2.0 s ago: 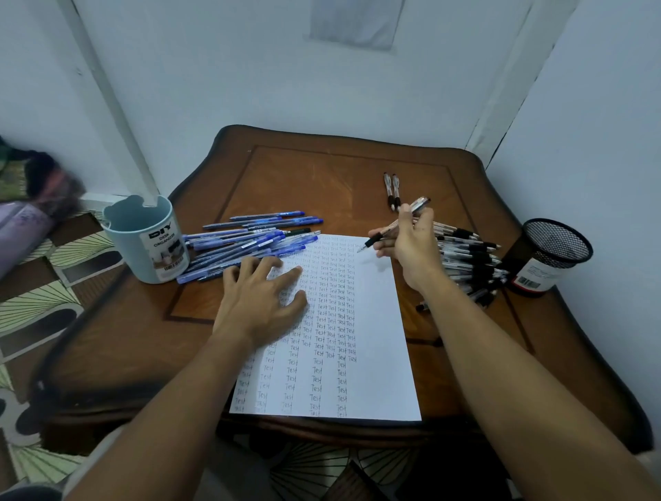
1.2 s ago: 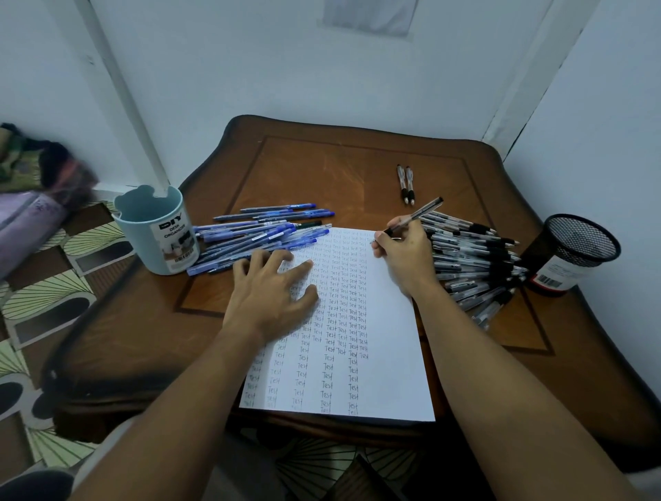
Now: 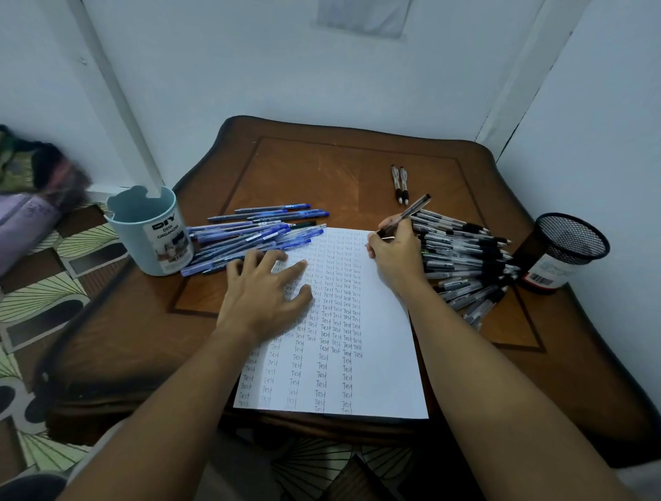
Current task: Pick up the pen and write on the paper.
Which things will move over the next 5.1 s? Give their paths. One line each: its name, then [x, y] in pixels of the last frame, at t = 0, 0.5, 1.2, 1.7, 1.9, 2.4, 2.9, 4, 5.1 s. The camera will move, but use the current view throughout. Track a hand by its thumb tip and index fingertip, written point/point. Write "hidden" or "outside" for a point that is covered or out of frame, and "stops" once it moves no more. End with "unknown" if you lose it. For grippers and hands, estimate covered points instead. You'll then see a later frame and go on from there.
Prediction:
clear pen with black grip: [404, 216] [412, 217] [412, 217] [398, 220] [393, 221] [404, 181] [427, 173] [414, 187] [414, 187]
clear pen with black grip: hidden hidden hidden hidden hidden hidden hidden [438, 214] [402, 214]
right hand: [376, 237]/[382, 229] [381, 236]/[387, 228] [380, 232]/[387, 227] [389, 208]/[382, 225] [391, 211]/[382, 224] [387, 191]/[394, 183] [415, 188]/[427, 193] [437, 217]/[441, 214] [403, 193]/[396, 191]

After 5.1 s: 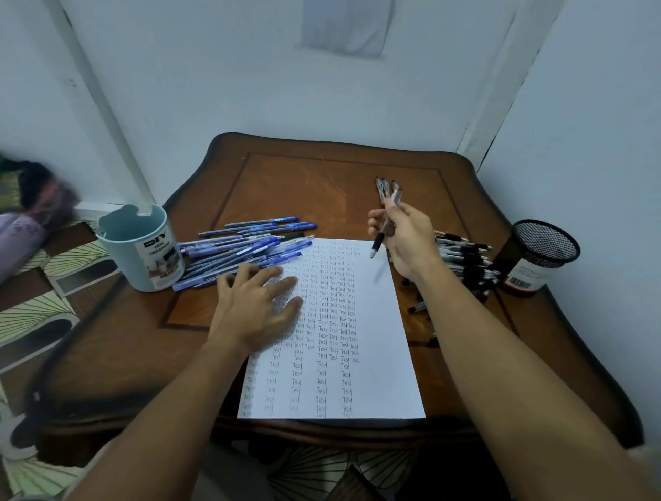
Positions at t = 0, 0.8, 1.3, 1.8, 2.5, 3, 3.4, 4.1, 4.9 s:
clear pen with black grip: [385, 224] [396, 229] [393, 229] [394, 230] [392, 228] [396, 230] [396, 228] [381, 234] [397, 183]
right hand: [386, 205]/[379, 203] [366, 247]/[374, 238] [365, 250]/[371, 241] [366, 249]/[372, 241] [366, 249]/[371, 240] [369, 248]/[375, 240] [368, 248]/[374, 241] [375, 228]/[372, 235] [382, 213]/[382, 206]

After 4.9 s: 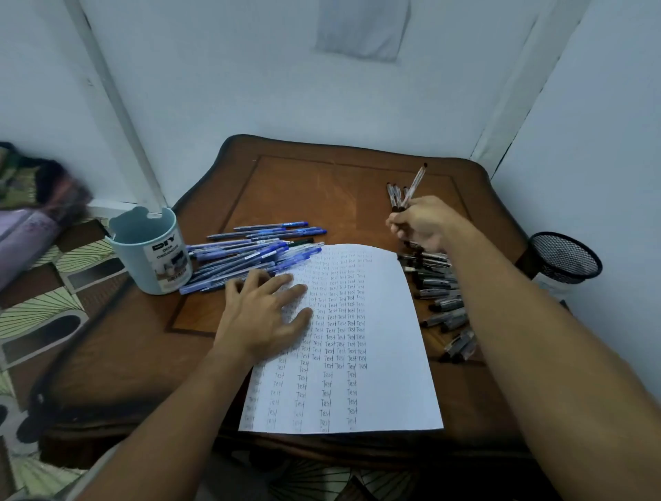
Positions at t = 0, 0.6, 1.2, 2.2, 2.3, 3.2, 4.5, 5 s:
clear pen with black grip: [410, 191] [407, 204] stops
clear pen with black grip: hidden hidden [429, 232] [406, 196] [388, 194] hidden [402, 242] [405, 242]
left hand: [310, 308]/[306, 289] [313, 306]/[307, 287] [318, 310]/[305, 285] [319, 315]/[305, 287] [322, 314]/[306, 285] [321, 316]/[304, 287] [312, 310]/[300, 288] [311, 309]/[300, 288]
right hand: [393, 221]/[393, 214] [404, 203]/[415, 211] [422, 228]/[425, 227] [396, 196]/[393, 170] [364, 194]/[374, 168] [387, 279]/[378, 254] [371, 262]/[377, 255] [373, 261]/[378, 254]

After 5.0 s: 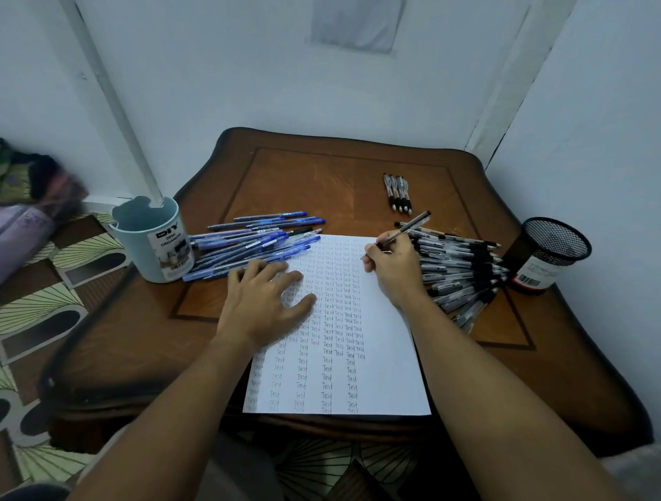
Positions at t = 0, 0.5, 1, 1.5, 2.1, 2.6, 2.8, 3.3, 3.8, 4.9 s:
clear pen with black grip: [403, 229] [400, 228] [402, 228] [405, 227] [391, 221] [382, 209] [382, 205] [423, 189] [411, 195] [414, 198]
right hand: [372, 248]/[377, 242] [371, 248]/[376, 241] [373, 249]/[378, 242] [375, 248]/[380, 241] [383, 217]/[370, 224] [381, 203]/[367, 211] [373, 214]/[368, 214] [418, 192]/[424, 201] [407, 206]/[416, 204] [416, 223]/[413, 223]

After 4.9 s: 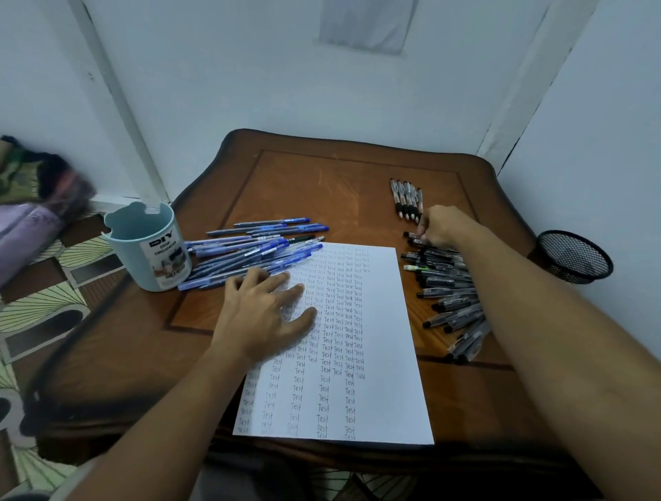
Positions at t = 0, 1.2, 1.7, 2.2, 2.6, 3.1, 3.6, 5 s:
clear pen with black grip: [434, 240] [454, 243] [415, 209] [396, 241] [406, 248] [403, 250] [405, 248] [403, 234]
right hand: [424, 232]/[421, 232] [454, 240]/[449, 237] [412, 202]/[398, 195] [402, 218]/[391, 233] [379, 263]/[386, 256] [376, 267]/[382, 260] [378, 265]/[384, 258] [393, 233]/[380, 243]

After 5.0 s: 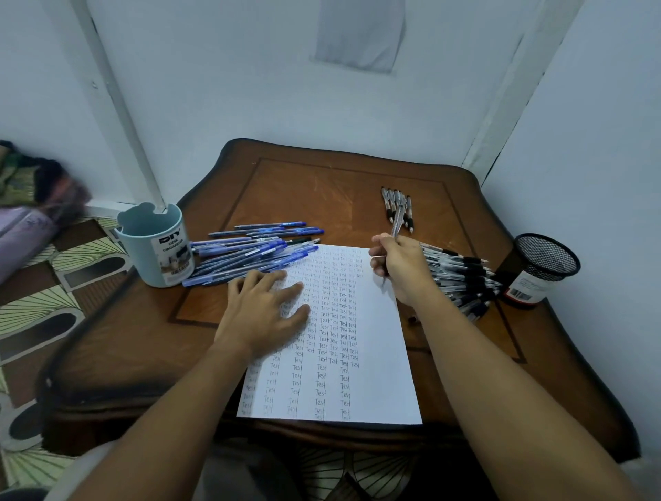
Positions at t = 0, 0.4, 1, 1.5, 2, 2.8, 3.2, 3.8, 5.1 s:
clear pen with black grip: [393, 236] [388, 245] [402, 198] [407, 203] [401, 208] stops
clear pen with black grip: hidden hidden hidden hidden hidden [425, 244] [428, 244] [412, 204] [401, 250]
right hand: [384, 235]/[373, 244] [386, 233]/[376, 232] [397, 202]/[398, 205] [409, 195]/[403, 197] [394, 206]/[398, 202] [429, 240]/[418, 242] [428, 246]/[418, 248] [407, 197]/[398, 191] [372, 266]/[378, 261]

